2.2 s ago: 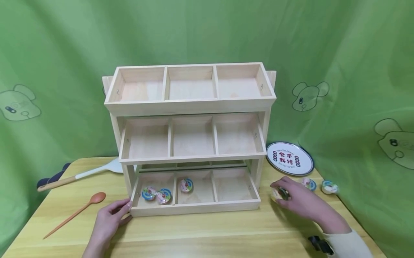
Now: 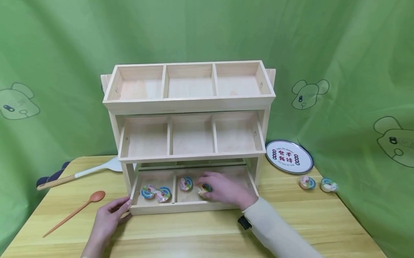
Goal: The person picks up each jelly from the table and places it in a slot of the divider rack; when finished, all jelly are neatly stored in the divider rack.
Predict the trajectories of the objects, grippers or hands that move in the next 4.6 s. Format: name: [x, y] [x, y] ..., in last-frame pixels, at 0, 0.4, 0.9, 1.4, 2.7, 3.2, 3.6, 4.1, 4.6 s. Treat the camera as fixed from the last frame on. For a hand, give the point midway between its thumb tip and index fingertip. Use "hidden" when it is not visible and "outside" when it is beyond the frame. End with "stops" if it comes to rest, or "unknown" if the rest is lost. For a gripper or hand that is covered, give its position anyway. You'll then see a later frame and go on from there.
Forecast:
right hand: [208, 189] [205, 191] [205, 193] [213, 189] [262, 192] [282, 186] [301, 184] [310, 182] [309, 180]

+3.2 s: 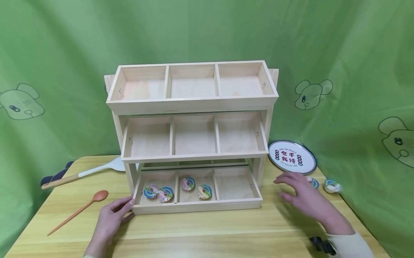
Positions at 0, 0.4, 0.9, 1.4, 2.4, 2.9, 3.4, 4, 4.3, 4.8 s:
pink jelly cup with rainbow lid: [312, 183] [312, 184] [311, 184] [310, 184] [307, 187] [301, 192] [293, 194] [288, 197] [284, 196] [274, 193]
right hand: [285, 187] [304, 185] [313, 183] [313, 181] [309, 185] [302, 191] [293, 194] [287, 195] [284, 195] [273, 192]

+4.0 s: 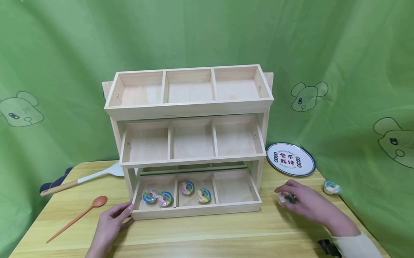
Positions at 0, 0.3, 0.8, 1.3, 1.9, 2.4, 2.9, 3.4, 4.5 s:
pink jelly cup with rainbow lid: [287, 199] [283, 198] [272, 195] [251, 192] [234, 186] [226, 183] stops
right hand: [286, 197] [283, 197] [272, 194] [253, 192] [238, 186] [229, 183] [227, 182] [229, 183] [256, 188]

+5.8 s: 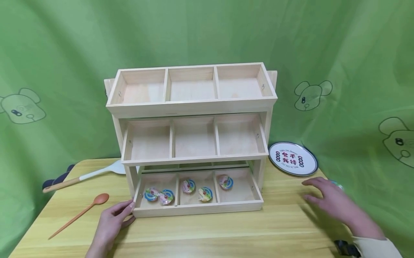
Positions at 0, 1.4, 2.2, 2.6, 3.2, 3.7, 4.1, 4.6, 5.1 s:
green jelly cup with rainbow lid: [336, 186] [332, 189] [320, 193] [310, 196] [298, 201] [294, 202] [288, 200] [277, 197] [261, 193]
right hand: [311, 188] [335, 187] [321, 191] [310, 195] [299, 201] [292, 201] [287, 199] [276, 196] [261, 193]

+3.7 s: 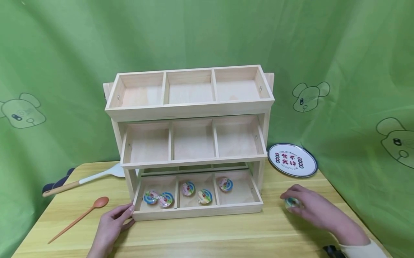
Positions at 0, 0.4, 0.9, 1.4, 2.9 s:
green jelly cup with rainbow lid: [293, 204] [287, 201] [276, 198] [259, 194] [240, 192]
right hand: [292, 203] [286, 201] [276, 197] [260, 195] [245, 194]

